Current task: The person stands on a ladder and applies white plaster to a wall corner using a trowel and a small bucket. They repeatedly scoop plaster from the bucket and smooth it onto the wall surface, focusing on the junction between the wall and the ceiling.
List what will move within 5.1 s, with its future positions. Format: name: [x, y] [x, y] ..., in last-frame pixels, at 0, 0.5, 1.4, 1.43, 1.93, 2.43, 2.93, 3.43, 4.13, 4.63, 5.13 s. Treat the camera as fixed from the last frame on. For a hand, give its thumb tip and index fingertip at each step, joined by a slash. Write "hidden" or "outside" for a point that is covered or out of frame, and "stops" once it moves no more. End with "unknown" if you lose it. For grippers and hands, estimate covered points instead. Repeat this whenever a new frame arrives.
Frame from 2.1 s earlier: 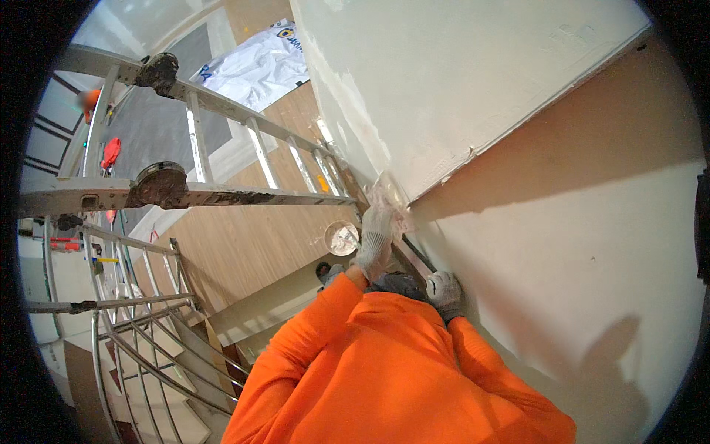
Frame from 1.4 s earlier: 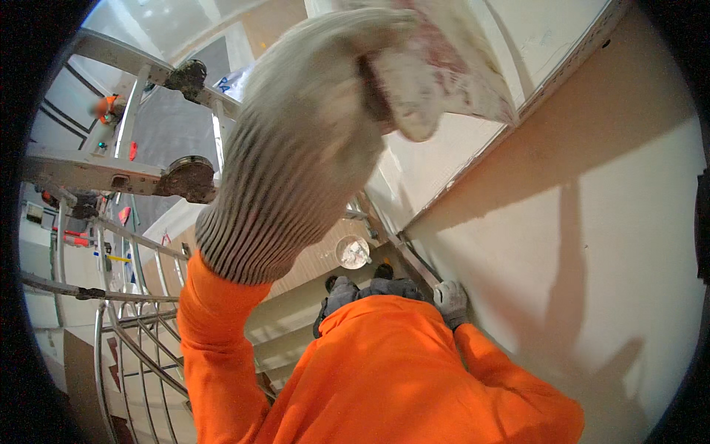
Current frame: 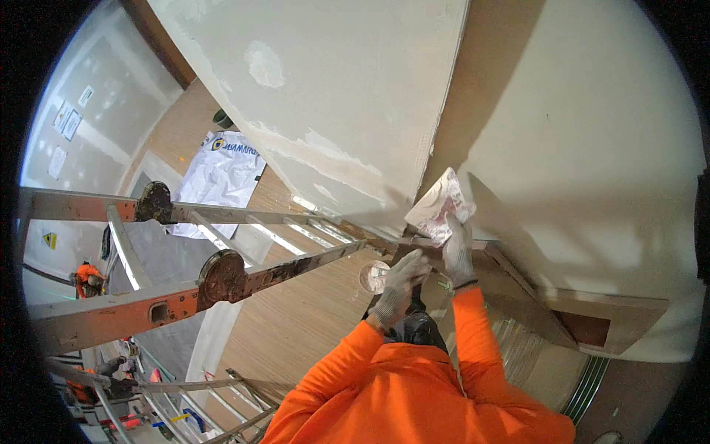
wide plaster-stained scraper: [442, 206] [446, 168] [434, 223] [433, 221] [440, 178] [518, 57] outside [415, 167] hidden outside [379, 43]
left hand: [416, 264]/[422, 255] [327, 311]/[332, 306] [317, 323]/[320, 320] [317, 323]/[320, 320] [317, 315]/[320, 311] [332, 292]/[336, 287] [327, 305]/[331, 301] [323, 309]/[327, 306] [334, 290]/[338, 288] [348, 277]/[354, 277] [325, 295]/[328, 290]
right hand: [449, 211]/[442, 204] [456, 166]/[449, 164] [444, 223]/[441, 219] [441, 221]/[438, 217] [453, 178]/[446, 170] [531, 76]/[523, 70] outside [406, 182]/[400, 155] unknown

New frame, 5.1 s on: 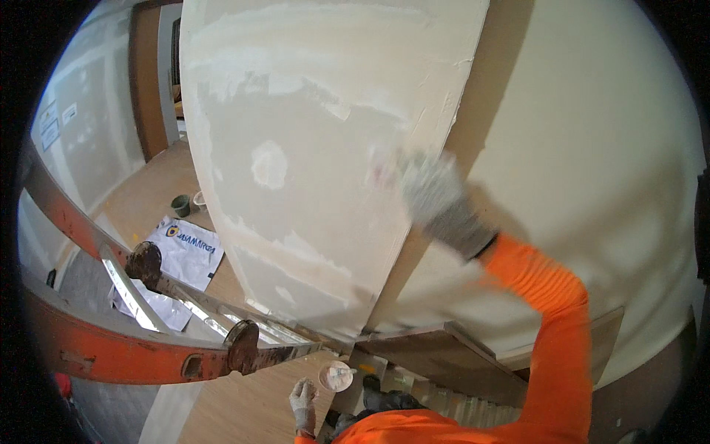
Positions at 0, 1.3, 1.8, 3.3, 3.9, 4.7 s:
wide plaster-stained scraper: [402, 169] [484, 115] [439, 244] hidden hidden hidden
left hand: [312, 381]/[313, 377] [303, 391]/[305, 387] [316, 385]/[320, 382] [340, 323]/[336, 317] [337, 316]/[331, 310] [331, 313]/[325, 305]
right hand: [418, 180]/[412, 151] [484, 139]/[480, 136] [455, 254]/[449, 240] unknown

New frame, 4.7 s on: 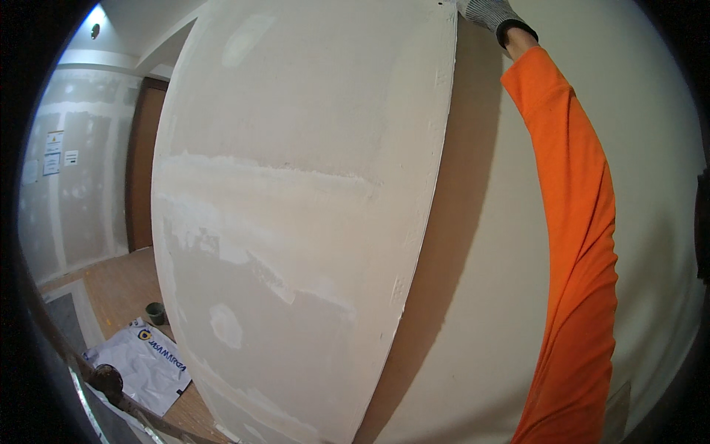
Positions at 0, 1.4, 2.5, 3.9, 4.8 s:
wide plaster-stained scraper: hidden outside hidden hidden [424, 11]
right hand: outside outside outside outside [442, 31]/[441, 14]

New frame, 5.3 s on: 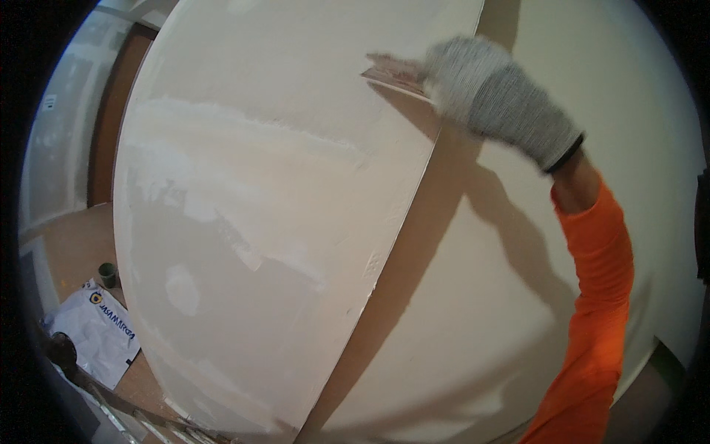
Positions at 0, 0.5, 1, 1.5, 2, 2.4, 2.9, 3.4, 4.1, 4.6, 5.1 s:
wide plaster-stained scraper: [402, 75] [377, 156] [344, 272] [377, 207] outside outside outside outside outside outside outside
left hand: outside/[231, 439] outside/[236, 443] outside outside outside outside outside outside outside stops
right hand: [435, 67]/[434, 51] outside [406, 277]/[390, 242] [378, 238]/[367, 207] outside outside outside outside outside outside outside

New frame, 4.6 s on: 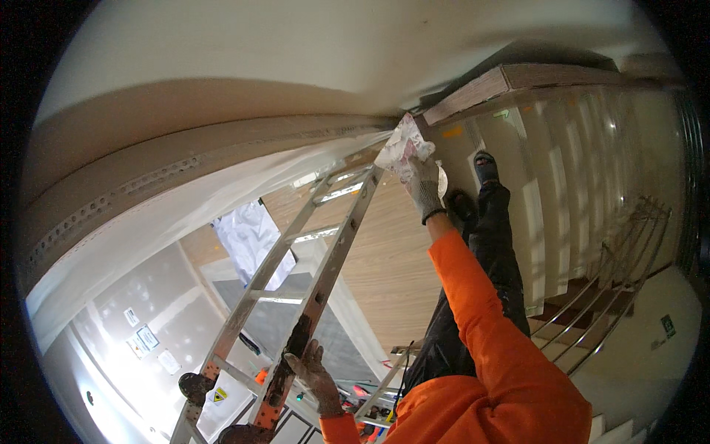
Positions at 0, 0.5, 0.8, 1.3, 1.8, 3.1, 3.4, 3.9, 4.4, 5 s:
wide plaster-stained scraper: [404, 147] [376, 163] [365, 162] [335, 180] [327, 152] [340, 161] [351, 134] [328, 177] [355, 152] [380, 139]
right hand: [411, 155]/[411, 150] [374, 169]/[374, 165] [364, 167]/[366, 161] [333, 209]/[331, 207] [320, 180]/[328, 147] [331, 144]/[349, 137] [365, 143]/[368, 131] [338, 193]/[343, 166] [340, 136]/[356, 132] [366, 127]/[377, 122]

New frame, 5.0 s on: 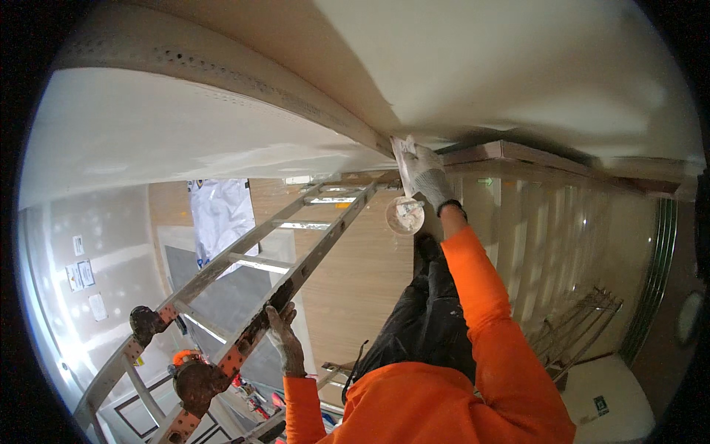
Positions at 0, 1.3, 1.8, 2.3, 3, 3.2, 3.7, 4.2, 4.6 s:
wide plaster-stained scraper: [406, 162] [358, 152] [415, 225] [391, 248] [413, 254] [416, 254] [412, 249] stops
left hand: [269, 310]/[276, 302] [284, 312]/[290, 302] [418, 255]/[417, 245] [390, 255]/[388, 250] [398, 251]/[397, 241] [401, 247]/[394, 236] [399, 238]/[394, 228] stops
right hand: [402, 150]/[408, 149] [353, 138]/[357, 133] [441, 218]/[427, 214] [421, 220]/[423, 210] [426, 212]/[424, 208] [427, 213]/[426, 211] [432, 218]/[427, 213] [422, 218]/[421, 215] [403, 225]/[405, 224]

